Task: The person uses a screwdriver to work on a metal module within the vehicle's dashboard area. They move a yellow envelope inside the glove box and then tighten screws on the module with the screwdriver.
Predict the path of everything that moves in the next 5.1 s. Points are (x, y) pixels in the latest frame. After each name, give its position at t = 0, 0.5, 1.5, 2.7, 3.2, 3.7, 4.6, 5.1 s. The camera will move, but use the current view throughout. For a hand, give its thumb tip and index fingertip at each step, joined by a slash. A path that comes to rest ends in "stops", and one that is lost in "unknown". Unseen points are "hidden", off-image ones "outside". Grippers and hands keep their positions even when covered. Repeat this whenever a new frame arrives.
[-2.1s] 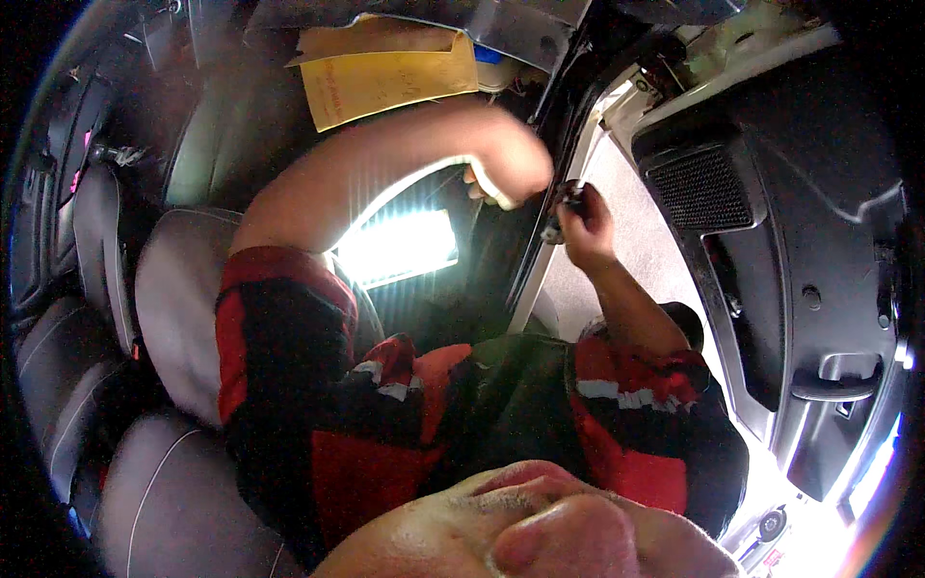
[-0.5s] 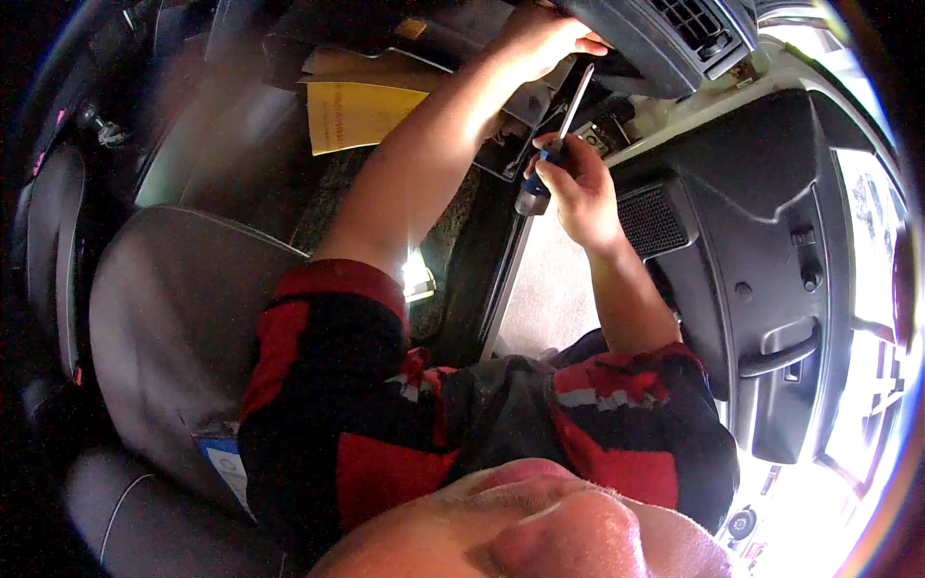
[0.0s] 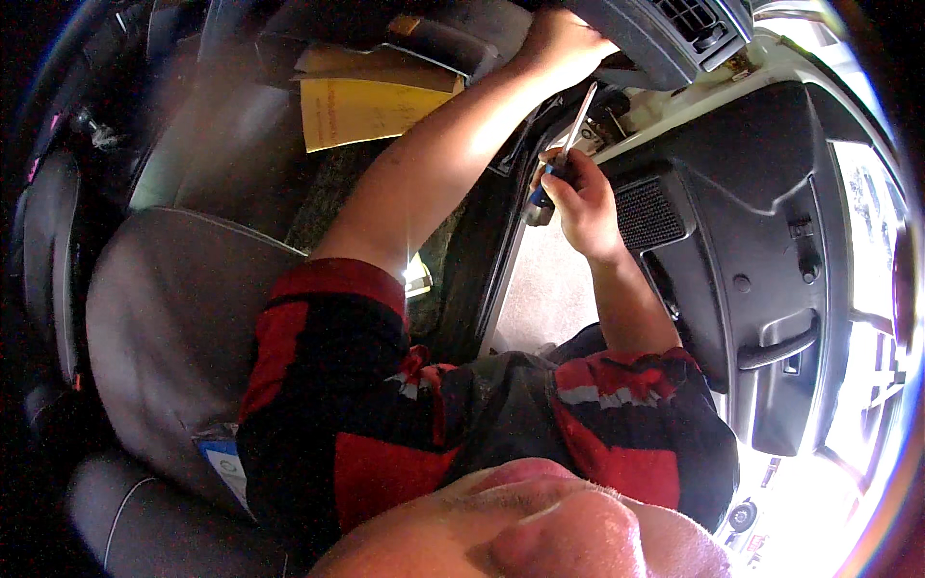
blue-handled screwdriver: (558, 162) (552, 168) (480, 234) (479, 234) (481, 233) (476, 158) (465, 19) (463, 22)
left hand: (618, 32)/(610, 28) (609, 22)/(604, 19) outside outside outside outside outside outside
right hand: (543, 176)/(542, 158) (536, 184)/(536, 166) (474, 252)/(470, 239) (471, 252)/(469, 239) (473, 252)/(470, 240) (461, 181)/(456, 159) (454, 38)/(461, 29) (453, 36)/(452, 25)

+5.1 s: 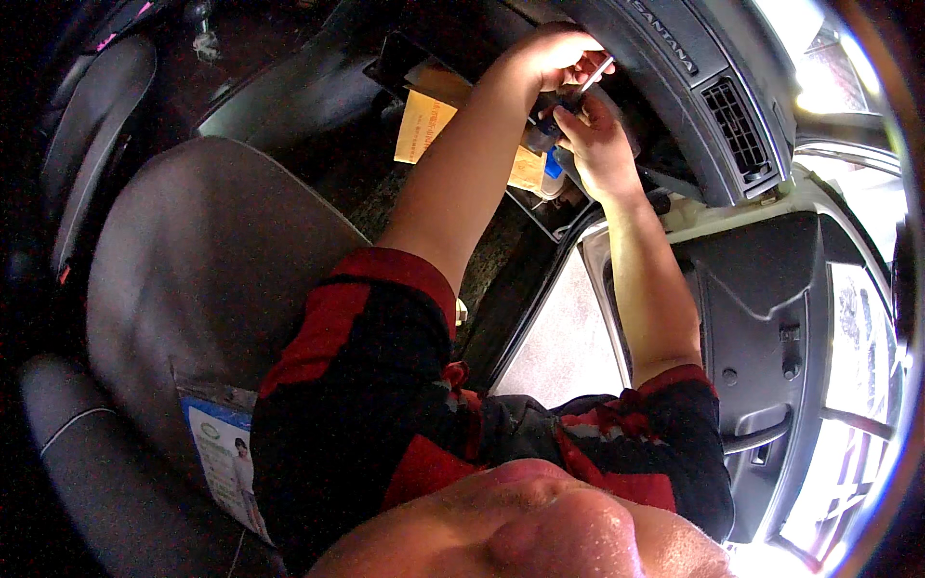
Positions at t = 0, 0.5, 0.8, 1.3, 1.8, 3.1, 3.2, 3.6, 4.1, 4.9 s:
blue-handled screwdriver: (571, 100) (569, 101) (573, 101) (568, 96) (572, 99) (530, 93) (524, 94) (518, 93) (514, 93) (523, 94)
left hand: (605, 45)/(613, 66) (608, 43)/(612, 60) (609, 41)/(614, 61) (614, 41)/(612, 58) (611, 52)/(608, 73) (501, 125)/(490, 113) (495, 118)/(490, 111) (492, 103)/(498, 100) (472, 93)/(485, 97) (478, 97)/(492, 100)
right hand: (560, 109)/(559, 97) (561, 110)/(556, 96) (560, 111)/(557, 93) (562, 107)/(556, 85) (555, 107)/(559, 93) (521, 84)/(529, 93) (520, 85)/(524, 93) (518, 83)/(519, 86) (510, 82)/(514, 80) (511, 86)/(511, 67)

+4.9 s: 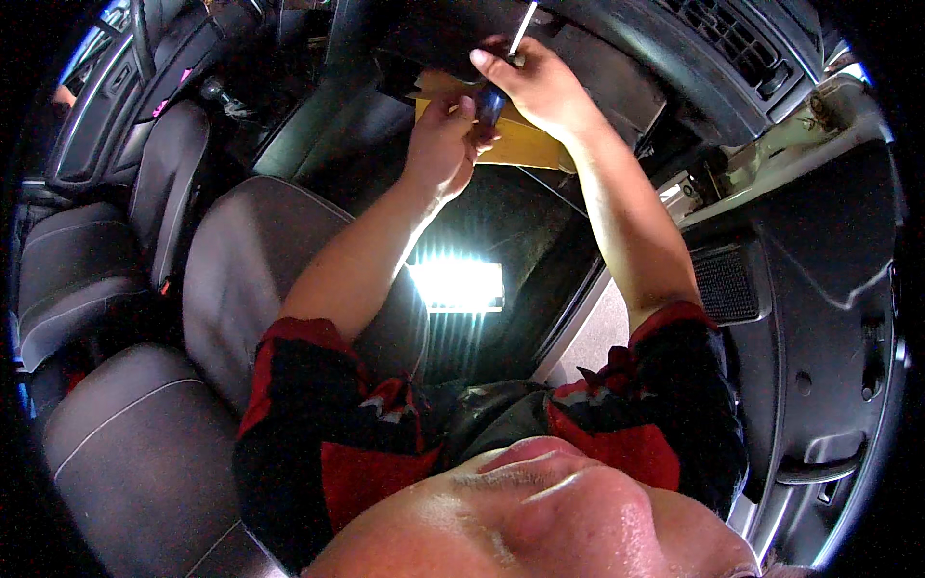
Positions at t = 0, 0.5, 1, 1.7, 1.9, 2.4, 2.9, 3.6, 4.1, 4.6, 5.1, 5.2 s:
left hand: (457, 91)/(476, 89) (457, 94)/(484, 101) (465, 95)/(481, 93) (473, 97)/(482, 89) (463, 97)/(479, 100) (465, 96)/(480, 97) (462, 87)/(482, 93) (463, 95)/(484, 106) (488, 101)/(498, 111) (492, 103)/(489, 96) (475, 98)/(479, 92) (475, 98)/(479, 93)
right hand: (477, 71)/(482, 51) (474, 69)/(481, 53) (483, 70)/(482, 61) (473, 64)/(492, 63) (477, 61)/(487, 55) (488, 50)/(490, 46) (501, 26)/(508, 36) outside outside stops

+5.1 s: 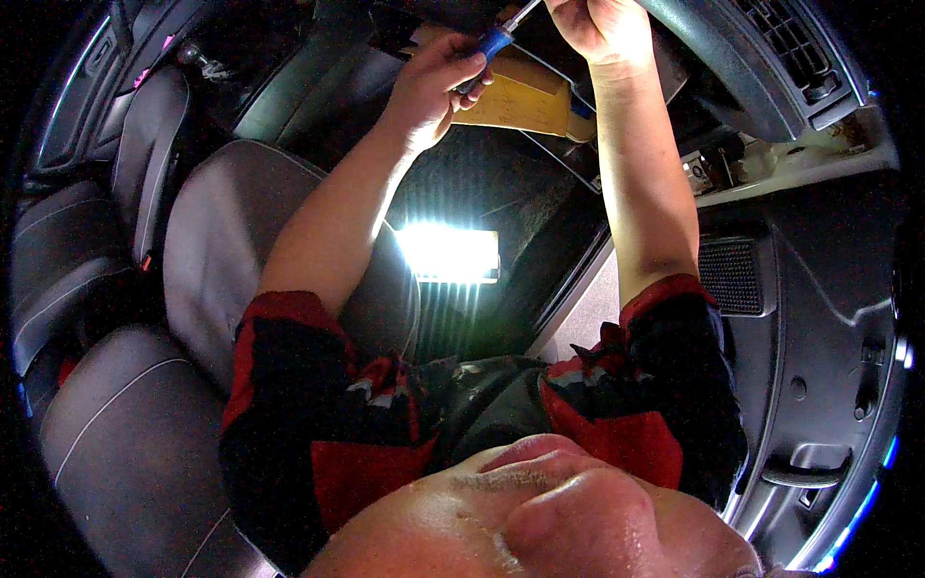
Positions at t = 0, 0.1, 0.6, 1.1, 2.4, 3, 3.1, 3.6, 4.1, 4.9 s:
blue-handled screwdriver: (500, 35) (499, 36) hidden hidden (370, 19) hidden hidden hidden hidden hidden
yellow paper envelope: (513, 97) (513, 97) (513, 97) (513, 97) (513, 97) (423, 135) (433, 131) (458, 107) (431, 201) (431, 201)
rectangular LED work light: (451, 253) (451, 253) (451, 253) (451, 253) (451, 253) (451, 253) (451, 253) (451, 253) (445, 258) (429, 203)
left hand: (478, 55)/(482, 49) (477, 55)/(482, 50) (367, 22)/(365, 41) (381, 25)/(377, 41) (371, 22)/(375, 24) (340, 11)/(346, 17) (350, 6)/(355, 15) (347, 8)/(355, 16) (353, 8)/(361, 13) (373, 7)/(384, 13)
right hand: outside outside (519, 87)/(518, 84) (464, 180)/(466, 175) outside (439, 194)/(476, 182) (448, 175)/(471, 181) (484, 114)/(477, 124) (449, 236)/(445, 197) (482, 222)/(473, 187)

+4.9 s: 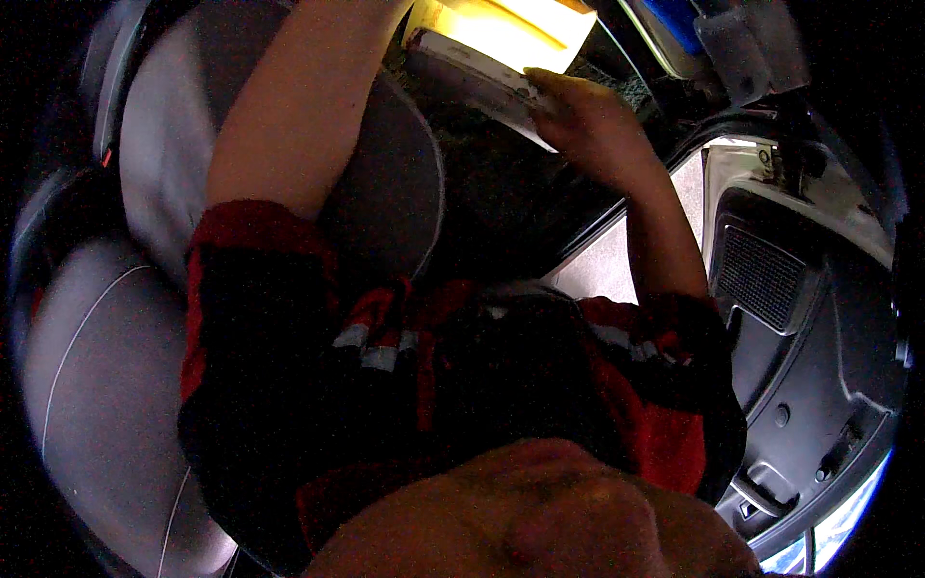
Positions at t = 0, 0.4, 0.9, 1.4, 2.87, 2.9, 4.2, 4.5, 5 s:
yellow paper envelope: (506, 29) (506, 29) (506, 29) (506, 29) (506, 29) (506, 29) (483, 46) (593, 50) hidden
rectangular LED work light: (481, 87) (516, 75) (504, 45) (674, 20) (76, 174) (102, 184) (198, 144) stops
right hand: (536, 124)/(533, 80) (570, 71)/(576, 40) (569, 51)/(580, 3) (720, 60)/(684, 14) (202, 7)/outside (197, 57)/(158, 45) (542, 69)/(552, 49) (683, 63)/(668, 43) unknown

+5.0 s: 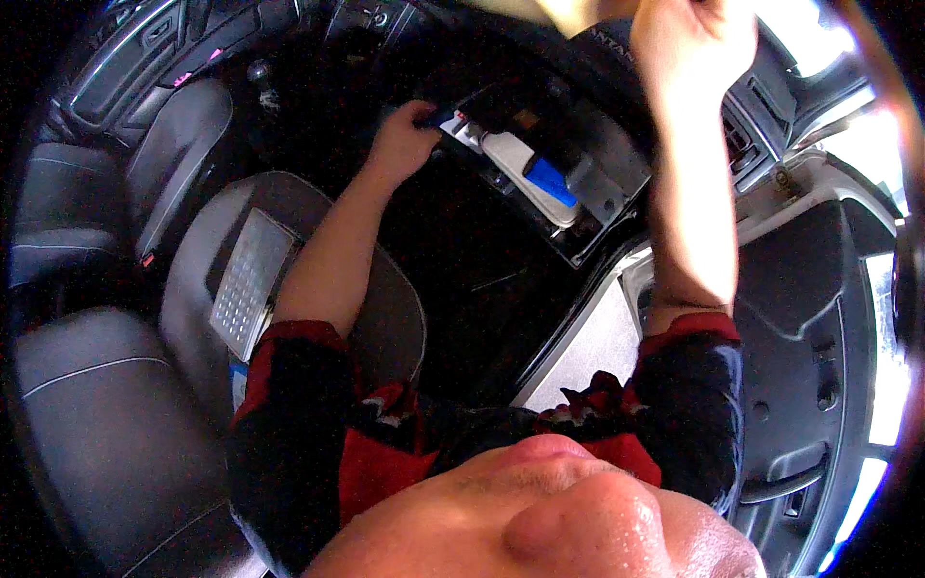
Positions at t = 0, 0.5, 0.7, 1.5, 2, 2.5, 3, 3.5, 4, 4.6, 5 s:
blue-handled screwdriver: (435, 118) (447, 120) (447, 120) (447, 121) (447, 123) (447, 92) (449, 95) (450, 98) (452, 102) (416, 97) (430, 93)
yellow paper envelope: (556, 10) outside (146, 257) (243, 268) hidden hidden hidden hidden hidden hidden hidden
left hand: (433, 132)/(426, 108) (430, 139)/(427, 116) (449, 127)/(447, 100) (427, 151)/(437, 126) (438, 141)/(434, 117) (441, 106)/(426, 98) (433, 95)/(425, 85) (431, 106)/(427, 102) (454, 110)/(442, 104) (431, 101)/(415, 91) (435, 99)/(423, 94)

